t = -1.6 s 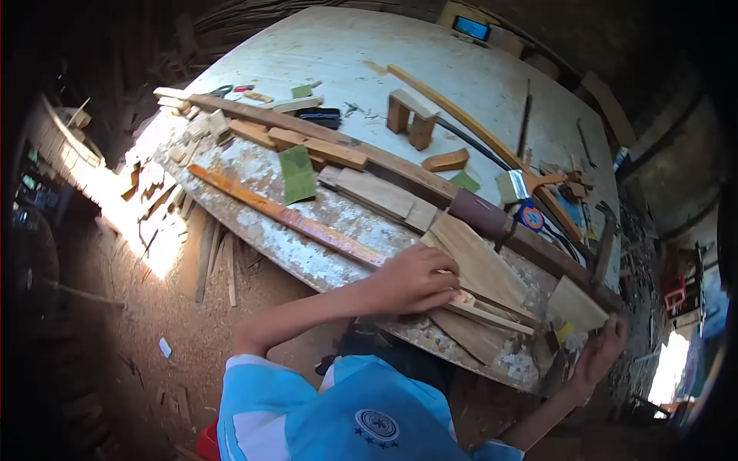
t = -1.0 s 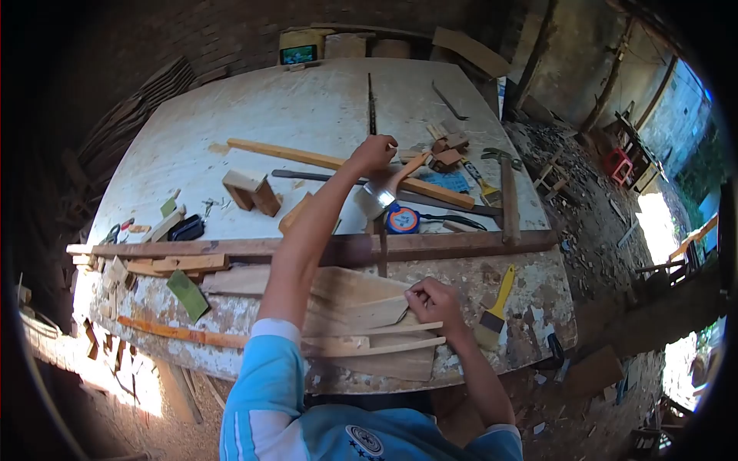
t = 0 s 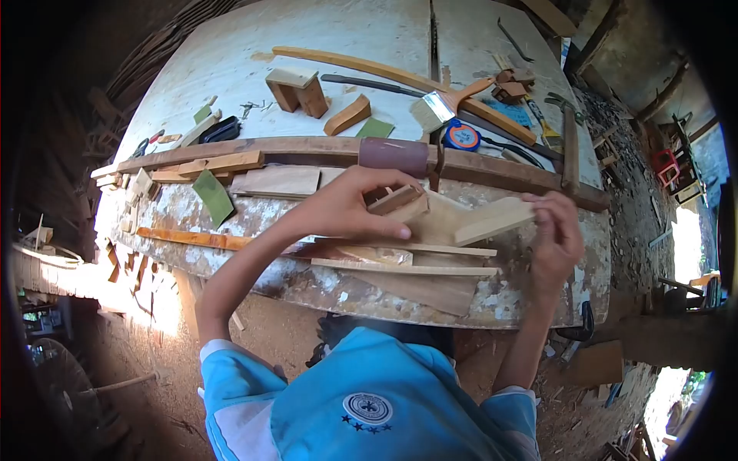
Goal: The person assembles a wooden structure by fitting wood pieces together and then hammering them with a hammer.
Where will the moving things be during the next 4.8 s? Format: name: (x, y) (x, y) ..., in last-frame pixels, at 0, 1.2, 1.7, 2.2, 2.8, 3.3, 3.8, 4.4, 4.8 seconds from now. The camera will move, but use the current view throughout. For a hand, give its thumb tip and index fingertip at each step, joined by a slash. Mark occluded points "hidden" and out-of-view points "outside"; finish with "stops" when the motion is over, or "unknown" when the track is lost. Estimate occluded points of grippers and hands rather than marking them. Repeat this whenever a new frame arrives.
pale angled wooden plate: (494, 219) (441, 243) (441, 243) (441, 243) (441, 243) (441, 243) (478, 207) (462, 216) (461, 214)
small thin wooden shim: (408, 210) hidden hidden hidden (424, 222) (438, 218) (451, 228) (455, 227) (458, 224)
small thin wooden shim: (391, 199) (473, 270) (445, 272) (439, 273) (453, 231) (502, 225) (486, 219) (459, 209) (461, 206)
left hand: (408, 237)/(416, 195) (406, 212)/(402, 205) (416, 270)/(425, 255) (398, 277)/(417, 257) (402, 229)/(405, 217) (425, 237)/(436, 213) (442, 211)/(448, 205) (446, 223)/(451, 212) (437, 239)/(456, 198)
right hand: (533, 208)/(531, 203) (496, 279)/(497, 266) (470, 287)/(465, 272) (472, 294)/(461, 274) (473, 236)/(472, 225) (512, 239)/(513, 228) (480, 231)/(478, 216) (477, 233)/(477, 204) (483, 233)/(486, 197)

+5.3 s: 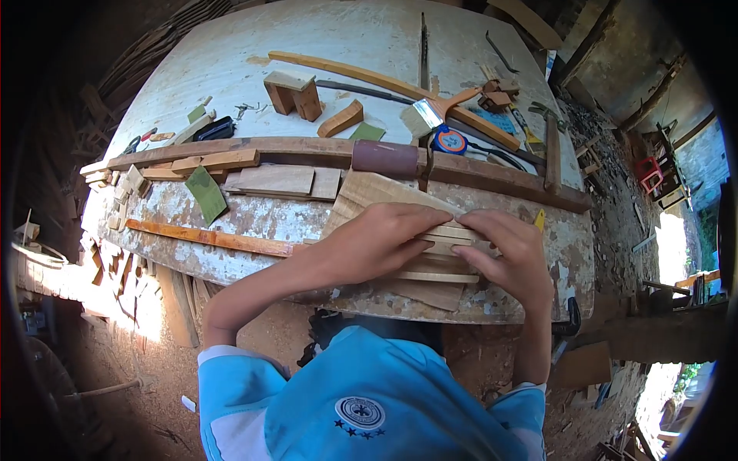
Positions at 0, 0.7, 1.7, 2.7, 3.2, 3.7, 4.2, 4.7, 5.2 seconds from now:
long orange wooden stick with two pale side plates: (288, 250) (304, 243) (304, 237) (309, 236) (306, 236) (307, 238) (307, 248) stops
pale angled wooden plate: (450, 233) (478, 269) (467, 270) (464, 274) (441, 270) (474, 283) (456, 259) stops
small thin wooden shim: (446, 241) (480, 278) (469, 279) (463, 283) (438, 279) (475, 296) (464, 272) (460, 270) (451, 269)
small thin wooden shim: (452, 226) (475, 265) (466, 267) (462, 270) (439, 265) (459, 276) (456, 250) stops
left hand: (428, 247)/(450, 214) (388, 287)/(394, 245) (378, 277)/(407, 271) (378, 273)/(401, 266) (382, 276)/(405, 268) (385, 285)/(400, 266) (448, 265)/(458, 238) (448, 246)/(447, 244) (445, 247)/(442, 239)
right hand: (459, 251)/(466, 221) (494, 285)/(495, 258) (490, 281)/(487, 257) (484, 288)/(484, 266) (461, 288)/(460, 263) (488, 295)/(489, 266) (469, 283)/(470, 247) (459, 283)/(468, 246) (445, 283)/(463, 248)

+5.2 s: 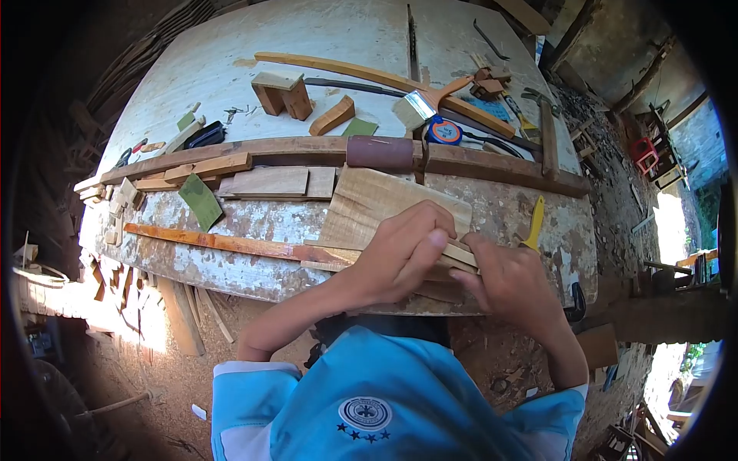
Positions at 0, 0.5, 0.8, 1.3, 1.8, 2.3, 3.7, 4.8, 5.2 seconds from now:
pale angled wooden plate: (458, 254) (470, 224) (463, 217) (496, 268) (474, 277) (490, 276) (503, 276) (494, 283) (492, 285)
small thin wooden shim: (458, 265) (445, 225) (458, 232) (495, 276) (474, 284) (490, 283) (505, 283) (493, 289) (491, 292)
small thin wooden shim: (459, 244) hidden hidden hidden (472, 265) (484, 264) hidden hidden hidden
left hand: (450, 243)/(447, 235) (437, 209)/(429, 204) (455, 215)/(446, 201) (414, 257)/(419, 230) (417, 256)/(431, 241) (413, 268)/(424, 264) (428, 269)/(427, 268) stops
right hand: (451, 279)/(468, 243) (527, 196)/(497, 201) (468, 233)/(467, 237) (500, 288)/(513, 264) (486, 290)/(495, 268) (503, 286)/(511, 269) (511, 291)/(519, 270) (502, 297)/(508, 278) (486, 301)/(493, 277)

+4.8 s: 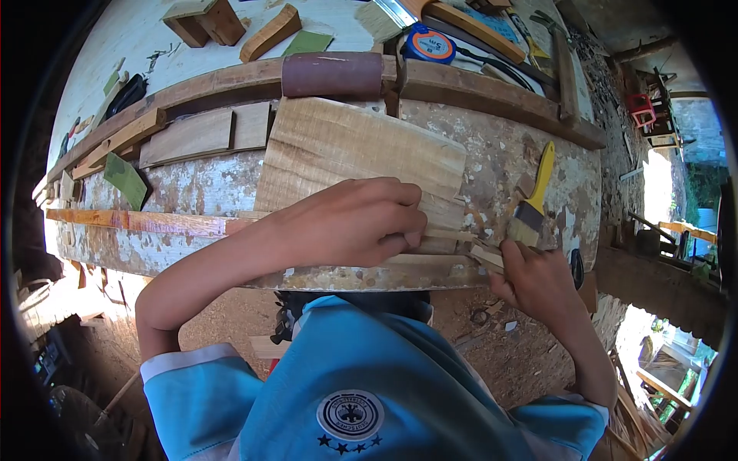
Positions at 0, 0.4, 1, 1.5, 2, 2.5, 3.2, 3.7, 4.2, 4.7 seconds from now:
long orange wooden stick with two pale side plates: (236, 227) (240, 234) (241, 247) (222, 265) (196, 286) (213, 250) (244, 250) (243, 248) (224, 247) (199, 220)
pale angled wooden plate: (487, 256) (483, 254) (488, 257) (482, 286) (460, 306) (467, 240) (499, 240) (487, 242) (464, 232) (437, 225)
small thin wooden shim: (485, 264) (484, 273) (483, 287) (481, 300) (460, 328) hidden hidden hidden (466, 253) (435, 244)
small thin wooden shim: hidden hidden hidden (485, 275) (465, 291) (470, 226) (489, 212) (512, 168) stops
left hand: (402, 241)/(404, 240) (403, 249)/(401, 245) (418, 262)/(431, 226) (411, 288)/(412, 251) (387, 310)/(396, 275) (407, 246)/(391, 223) (459, 262)/(480, 237) (455, 258)/(469, 238) (414, 264)/(429, 214) (323, 249)/(304, 193)
right hand: (495, 275)/(506, 252) (475, 273)/(485, 243) (463, 265)/(484, 237) (461, 303)/(484, 261) (458, 324)/(468, 277) (457, 262)/(476, 234) (508, 224)/(505, 211) (510, 251)/(509, 199) (490, 249)/(476, 214) (463, 252)/(465, 219)

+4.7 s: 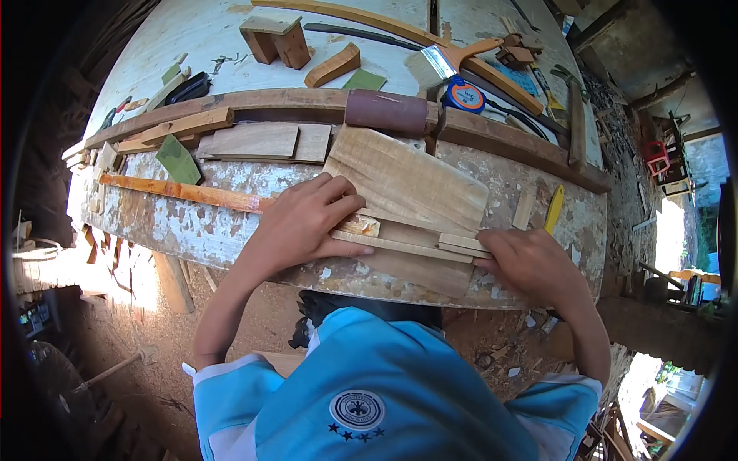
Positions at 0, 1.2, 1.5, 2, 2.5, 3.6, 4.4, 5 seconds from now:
long orange wooden stick with two pale side plates: (265, 206) (261, 204) (257, 204) (282, 211) (288, 210) (283, 214) (265, 214) (271, 213)
pale angled wooden plate: (461, 242) (439, 238) (428, 236) (451, 241) (450, 240) (468, 233) (475, 226) (445, 231)
small thin wooden shim: (461, 250) (423, 246) (423, 246) (423, 246) (423, 246) (423, 246) (423, 246) (490, 270)
left hand: (367, 252)/(356, 204) (363, 251)/(354, 205) (360, 251)/(359, 203) (412, 269)/(438, 212) (407, 263)/(441, 211) (431, 244)/(442, 219) (417, 230)/(435, 195) (395, 236)/(401, 215)
right hand: (481, 267)/(484, 237) (480, 259)/(475, 239) (465, 261)/(460, 239) (477, 259)/(468, 232) (469, 253)/(458, 235) (505, 229)/(501, 221) (530, 229)/(533, 224) (489, 282)/(501, 260)

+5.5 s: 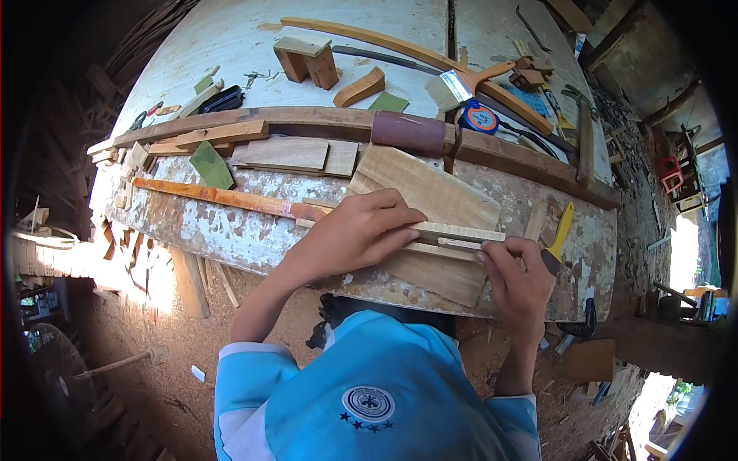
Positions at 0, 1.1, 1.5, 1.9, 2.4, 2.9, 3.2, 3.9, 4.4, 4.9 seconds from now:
long orange wooden stick with two pale side plates: (302, 211) (290, 212) (289, 210) (296, 207) (315, 205) (319, 204) (315, 206) (326, 196) stops
pale angled wooden plate: (455, 232) (421, 224) (425, 228) (423, 228) (453, 229) (454, 228) (456, 230) (441, 231) (437, 228) (434, 228)
small thin wooden shim: (459, 243) (433, 236) (424, 233) (408, 238) (424, 232) (426, 230) (425, 232) stops
small thin wooden shim: (536, 220) (536, 220) (536, 220) (536, 220) (534, 223) (513, 234) (513, 222) (469, 222) (464, 220) (459, 232)
left hand: (411, 237)/(417, 219) (407, 240)/(419, 225) (406, 236)/(419, 220) (408, 249)/(421, 225) (412, 242)/(419, 227) (417, 243)/(423, 217) (420, 245)/(427, 216) (415, 250)/(414, 218) stops
right hand: (486, 257)/(488, 244) (443, 256)/(420, 222) (438, 244)/(430, 225) (429, 248)/(418, 229) (530, 231)/(542, 204) (517, 228)/(520, 211) (525, 217)/(521, 207) (467, 225)/(483, 209) (467, 224)/(486, 208) (459, 229)/(474, 220)

